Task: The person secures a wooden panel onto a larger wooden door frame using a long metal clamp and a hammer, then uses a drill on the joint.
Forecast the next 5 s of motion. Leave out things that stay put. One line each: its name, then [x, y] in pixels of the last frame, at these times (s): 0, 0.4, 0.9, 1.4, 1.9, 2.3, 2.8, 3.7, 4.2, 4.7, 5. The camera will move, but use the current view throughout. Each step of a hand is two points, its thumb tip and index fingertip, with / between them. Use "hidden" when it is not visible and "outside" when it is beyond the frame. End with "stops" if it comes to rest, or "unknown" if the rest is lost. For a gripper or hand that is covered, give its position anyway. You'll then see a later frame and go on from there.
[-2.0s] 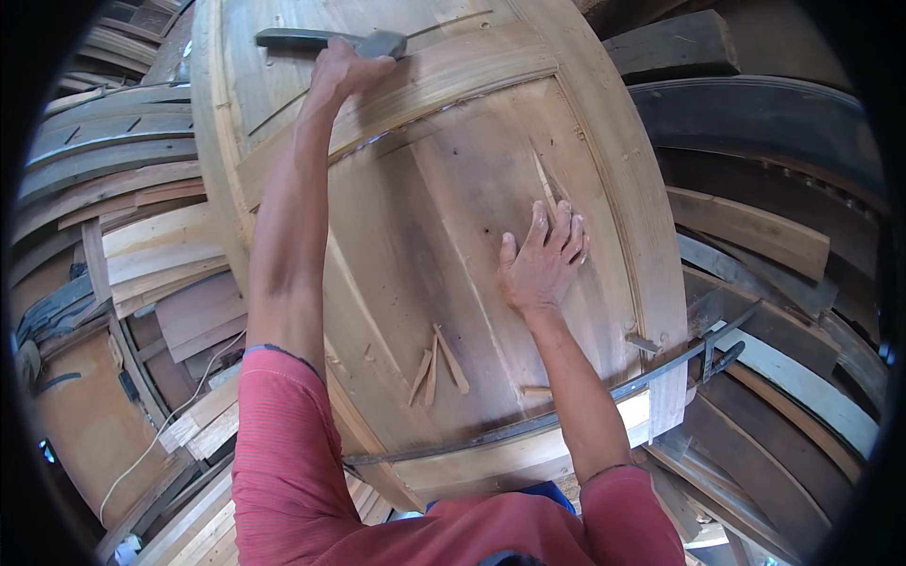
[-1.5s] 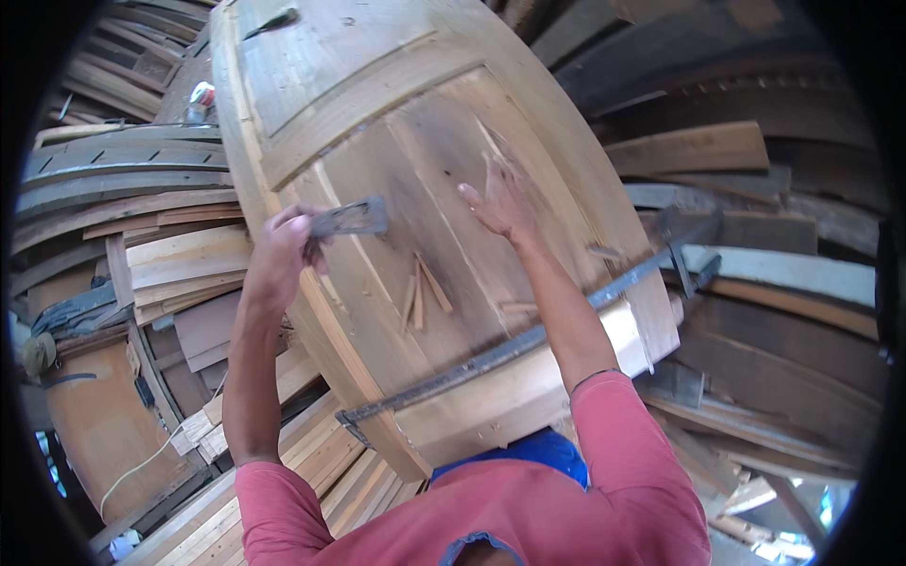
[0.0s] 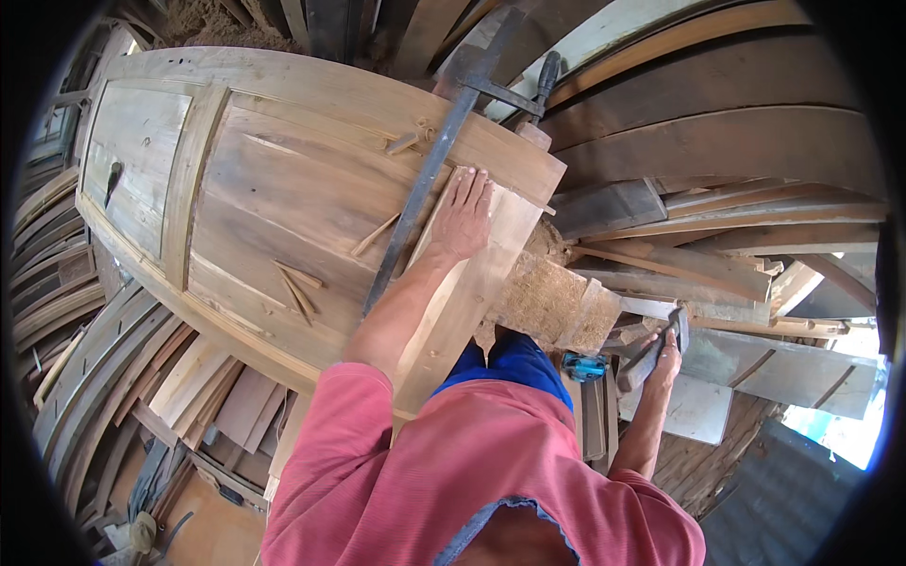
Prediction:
square-headed metal hammer: [657, 348] [555, 301] [654, 313] [623, 296] [557, 297] [566, 291] [630, 231] [555, 265] [512, 279] [516, 285] [516, 285]
right hand: [668, 326]/[658, 326] [552, 289]/[549, 289] [664, 294]/[657, 297] [629, 274]/[622, 278] [546, 283]/[542, 289] [562, 278]/[559, 282] [618, 229]/[619, 225] [558, 290]/[556, 272] [514, 302]/[517, 287] [554, 73]/[534, 75] [549, 62]/[541, 67]

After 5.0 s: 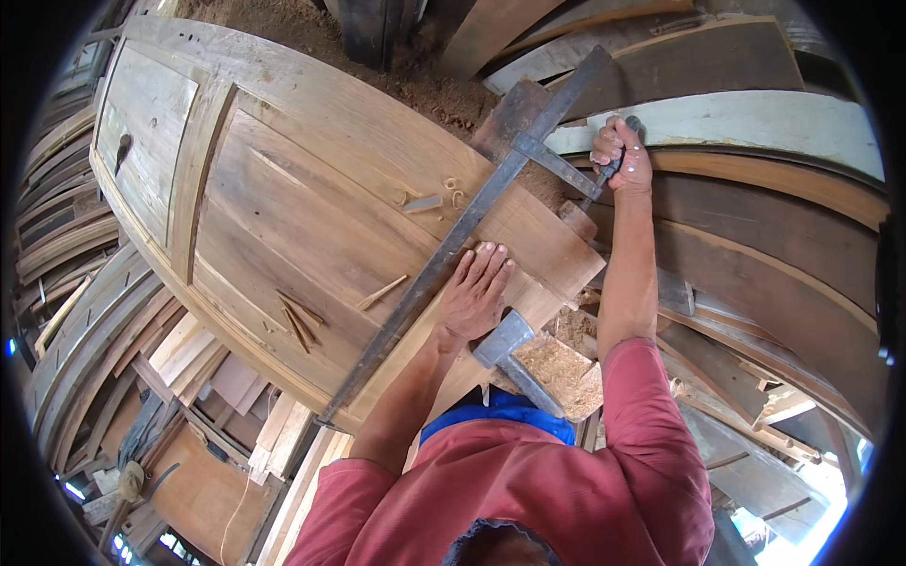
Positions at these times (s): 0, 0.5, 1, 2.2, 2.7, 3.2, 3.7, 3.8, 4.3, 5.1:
square-headed metal hammer: [515, 365] [515, 365] [515, 365] [515, 365] [515, 365] [524, 375] [518, 474] [538, 469] [450, 465] [447, 480]
long metal bar clamp: [464, 226] [469, 231] [462, 245] [461, 244] [405, 287] stops
left hand: [499, 295]/[510, 262] [504, 293]/[513, 258] [505, 297]/[515, 262] [506, 292]/[512, 258] [508, 286]/[512, 252] [395, 422]/[356, 427] [393, 418]/[381, 415] [393, 420]/[391, 410] [395, 413]/[388, 405] [392, 422]/[395, 406]
right hand: [624, 121]/[613, 125] [607, 117]/[609, 131] [627, 122]/[622, 131] [624, 117]/[622, 129] [575, 247]/[587, 228] [516, 348]/[529, 336] [521, 440]/[516, 437] [545, 440]/[540, 442] [452, 431]/[455, 438] [456, 472]/[461, 454]

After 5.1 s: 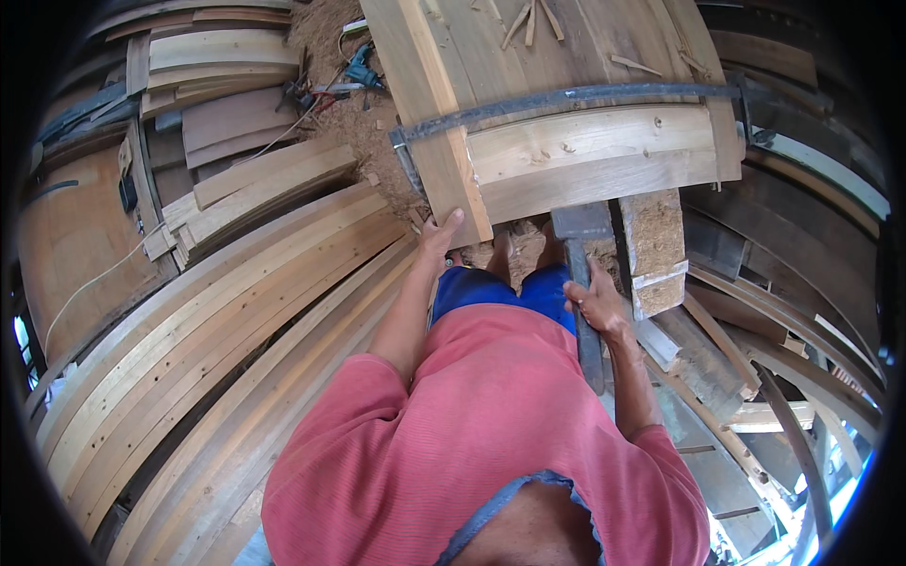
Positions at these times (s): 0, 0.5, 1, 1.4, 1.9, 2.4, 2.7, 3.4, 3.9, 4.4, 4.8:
square-headed metal hammer: [580, 276] [545, 217] [550, 220] [576, 224] [605, 235] [594, 238] [573, 261] [518, 421] [454, 305] [488, 442] [452, 308]
left hand: [462, 213]/[451, 210] [465, 211]/[467, 206] [450, 207]/[425, 199] [508, 166]/[495, 129] [506, 167]/[490, 132] [504, 168]/[490, 132] [501, 166]/[499, 138] [497, 136]/[489, 132] [504, 134]/[490, 136] stops
right hand: [570, 283]/[575, 267] [549, 240]/[558, 222] [553, 244]/[562, 229] [568, 251]/[571, 241] [593, 253]/[595, 250] [578, 260]/[580, 245] [550, 267]/[554, 267] [542, 413]/[535, 410] [457, 292]/[459, 294] [506, 432]/[500, 432] [449, 296]/[454, 296]

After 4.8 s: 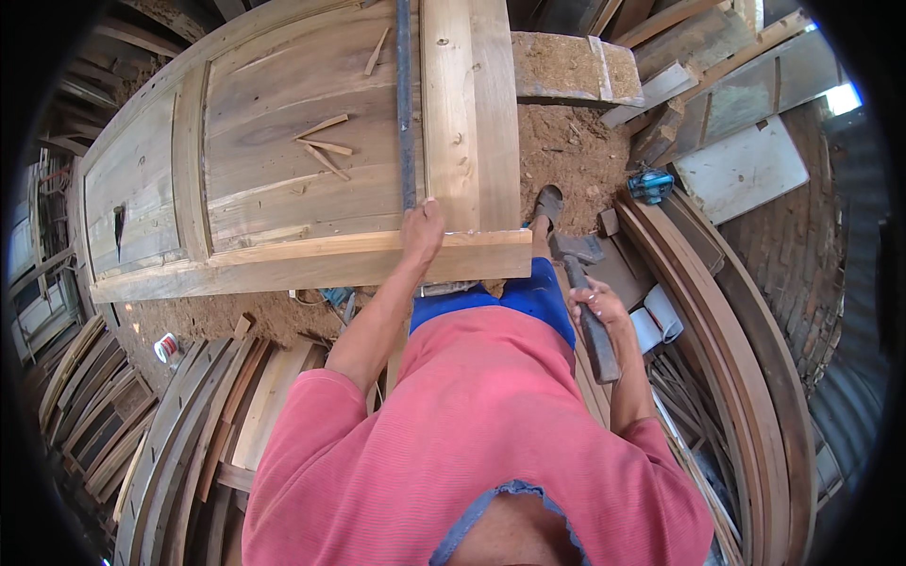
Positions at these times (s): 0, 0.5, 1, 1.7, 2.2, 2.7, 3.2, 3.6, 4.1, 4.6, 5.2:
square-headed metal hammer: [585, 294] [587, 293] [602, 241] [556, 244] [516, 160] [532, 152] [515, 219] [490, 215] [487, 228] [480, 161] [470, 135]
left hand: [431, 199]/[433, 212] [430, 197]/[431, 212] [380, 200]/[375, 195] [451, 232]/[429, 217] [466, 256]/[458, 263] [480, 254]/[474, 249] [463, 263]/[458, 264] [470, 260]/[470, 263] [507, 241]/[494, 242] [508, 240]/[487, 269] [467, 227]/[438, 292]
right hand: [573, 292]/[575, 286] [579, 281]/[582, 280] [591, 225]/[591, 230] [544, 237]/[544, 233] [505, 164]/[507, 165] [533, 168]/[528, 154] [547, 215]/[538, 200] [527, 200]/[522, 187] [506, 212]/[496, 199] [522, 155]/[519, 146] [502, 113]/[480, 96]

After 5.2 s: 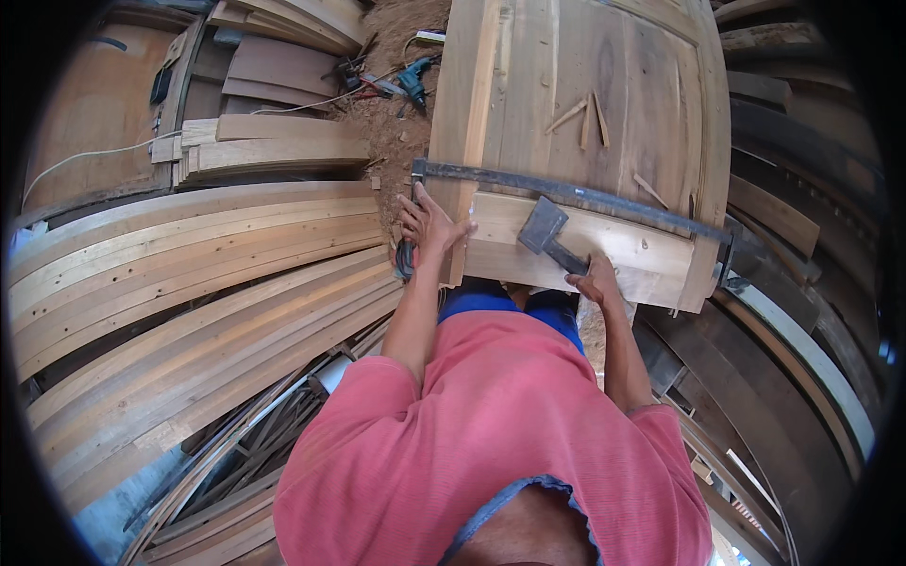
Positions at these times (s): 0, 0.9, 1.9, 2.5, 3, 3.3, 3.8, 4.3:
square-headed metal hammer: [556, 246] [555, 245] [603, 282] stops
long metal bar clamp: [583, 195] [583, 195] [583, 195] [588, 209] [588, 233] [597, 243] [603, 222] [612, 230]
left hand: [472, 226]/[411, 188] [425, 208]/[414, 208] [660, 226]/[676, 199] stops
right hand: [570, 277]/[587, 261] [571, 266]/[588, 253] [696, 311]/[695, 311] [738, 285]/[736, 272] [727, 274]/[725, 277] [725, 276]/[723, 278] [742, 285]/[738, 276] [736, 278]/[732, 282]

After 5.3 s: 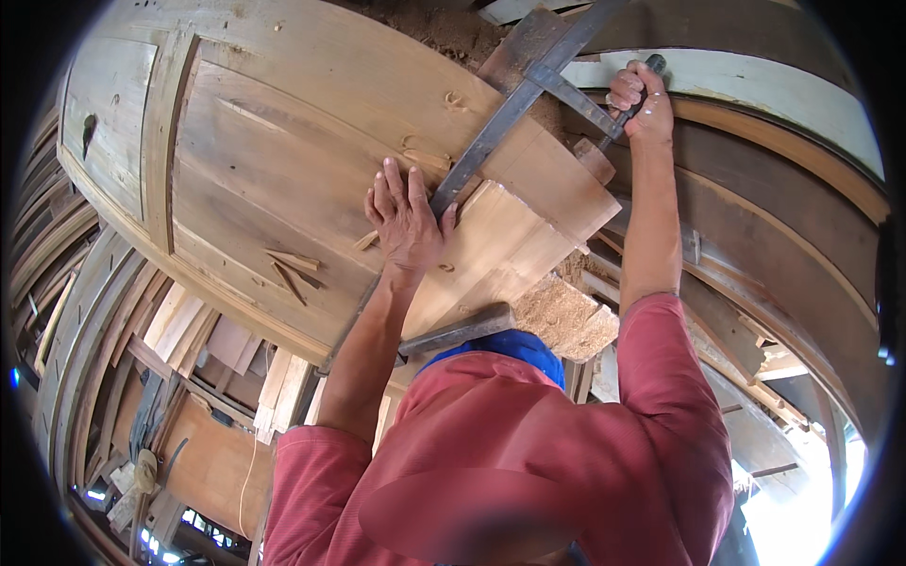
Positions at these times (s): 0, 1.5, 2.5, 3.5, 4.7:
square-headed metal hammer: [462, 330] [490, 367] [587, 334] [524, 358] [479, 330]
long metal bar clamp: [462, 173] [428, 176] stops
left hand: [450, 207]/[411, 170] [481, 243]/[480, 213] [482, 238]/[480, 209] [480, 233]/[478, 205] [396, 332]/[356, 321]
right hand: [639, 65]/[638, 77] [497, 384]/[501, 361] [595, 302]/[590, 306] [510, 341]/[512, 342] [465, 323]/[485, 311]

